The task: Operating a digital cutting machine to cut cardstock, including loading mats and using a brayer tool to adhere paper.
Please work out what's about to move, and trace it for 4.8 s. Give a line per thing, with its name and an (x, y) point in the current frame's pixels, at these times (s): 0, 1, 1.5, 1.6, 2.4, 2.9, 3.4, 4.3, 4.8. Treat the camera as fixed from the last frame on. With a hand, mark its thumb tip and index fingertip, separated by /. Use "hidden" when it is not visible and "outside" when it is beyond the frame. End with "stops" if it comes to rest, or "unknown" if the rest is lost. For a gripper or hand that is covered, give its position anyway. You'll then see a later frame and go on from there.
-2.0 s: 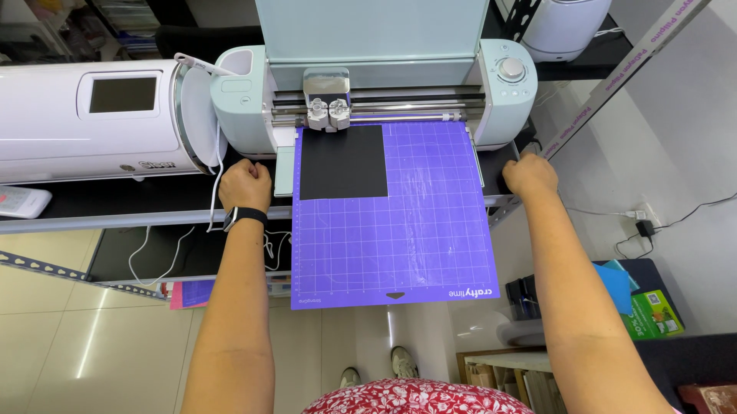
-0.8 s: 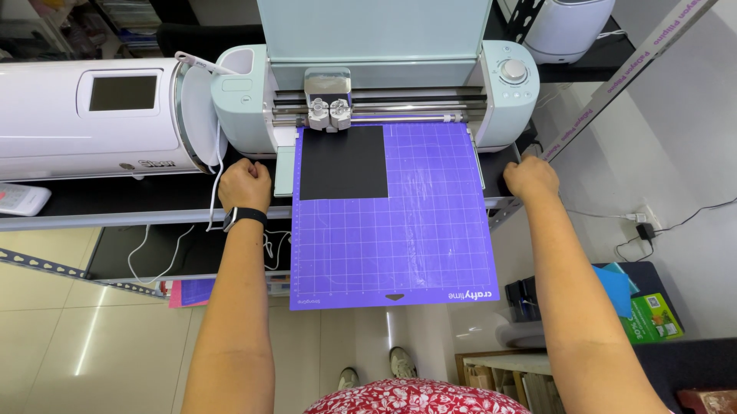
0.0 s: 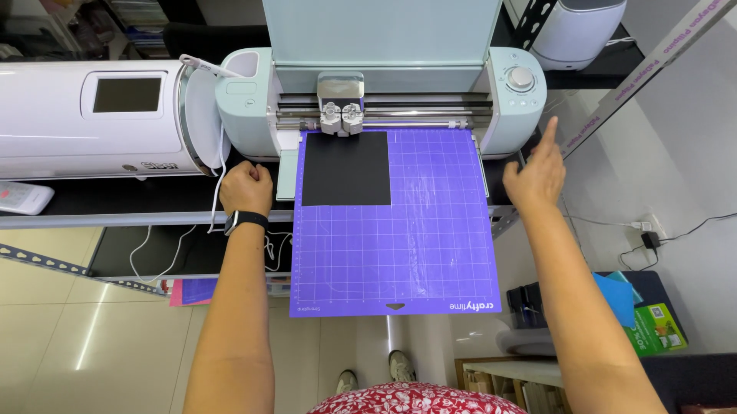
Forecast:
purple cutting mat: (394, 216) (394, 216) (394, 216) (394, 216) (400, 284) outside outside outside outside
black cardstock sheet: (346, 168) (346, 168) (346, 168) (346, 168) (359, 237) hidden hidden hidden outside
left hand: (257, 169)/(256, 184) (256, 168)/(255, 183) (256, 168)/(255, 183) (256, 169)/(255, 183) (326, 260)/(329, 255) outside outside outside outside
right hand: (517, 166)/(558, 118) (504, 132)/(553, 77) (499, 133)/(507, 100) (500, 134)/(506, 101) (500, 304)/(511, 278) outside outside outside outside

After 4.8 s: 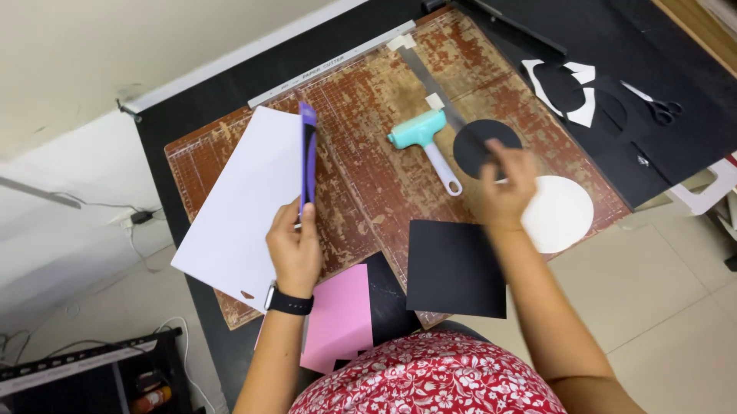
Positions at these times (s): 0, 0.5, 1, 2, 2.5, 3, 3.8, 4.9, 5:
purple cutting mat: (253, 207) (272, 207) (296, 203) (147, 171) (298, 201) stops
black cardstock sheet: (310, 161) (332, 205) (352, 211) (656, 122) (578, 122) stops
black cardstock sheet: (456, 268) (456, 268) (456, 268) (456, 268) (456, 268) (454, 262) (471, 242) (257, 187) (257, 187)
left hand: (306, 206)/(308, 197) (331, 210)/(325, 196) (389, 272)/(353, 200) (38, 267)/(67, 316) (233, 234)/(223, 216) (236, 231)/(214, 217) (407, 248)/(386, 203) (233, 208)/(223, 200) (232, 207)/(222, 200)
right hand: (495, 162)/(489, 141) (337, 253)/(341, 196) (342, 226)/(353, 190) (682, 119)/(683, 91) (473, 262)/(470, 218) (477, 274)/(479, 223) (512, 229)/(518, 197) (286, 162)/(281, 159) (286, 162)/(282, 158)

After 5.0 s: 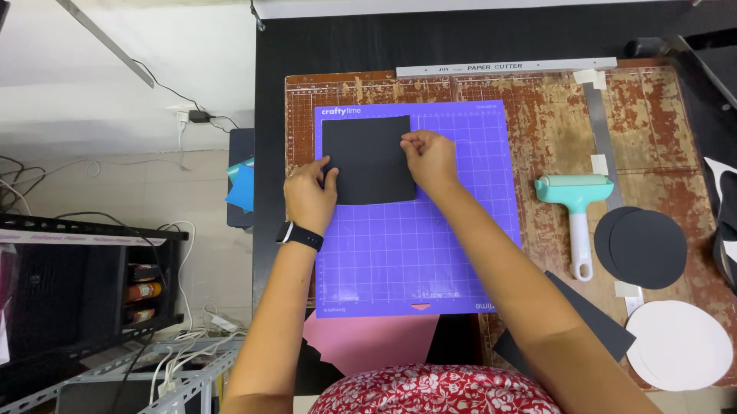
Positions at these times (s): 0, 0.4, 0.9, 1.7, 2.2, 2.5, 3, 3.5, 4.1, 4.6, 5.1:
purple cutting mat: (415, 204) (415, 204) (415, 204) (416, 207) (423, 215) (427, 211) (431, 207) (439, 203) (346, 257) (315, 312) outside
black cardstock sheet: (368, 160) (369, 160) (368, 160) (370, 167) (370, 167) (370, 167) (370, 167) (370, 167) (261, 213) (202, 263) outside
teal and white brayer roller: (577, 210) (577, 210) (577, 210) (558, 188) (379, 199) (346, 141) (405, 207) (409, 158) (552, 159) hidden hidden
left hand: (335, 171)/(329, 158) (334, 170)/(329, 158) (334, 171)/(329, 159) (324, 294)/(311, 286) (367, 328)/(345, 317) (370, 324)/(345, 305) (374, 323)/(349, 297) (382, 290)/(359, 273) (293, 396)/(281, 378) outside outside
right hand: (405, 145)/(403, 140) (405, 144)/(403, 141) (404, 144)/(402, 140) (552, 210)/(575, 168) (387, 206)/(380, 196) (340, 149)/(344, 147) (413, 232)/(405, 195) (415, 172)/(408, 144) (545, 177)/(560, 144) (402, 252)/(408, 188) outside

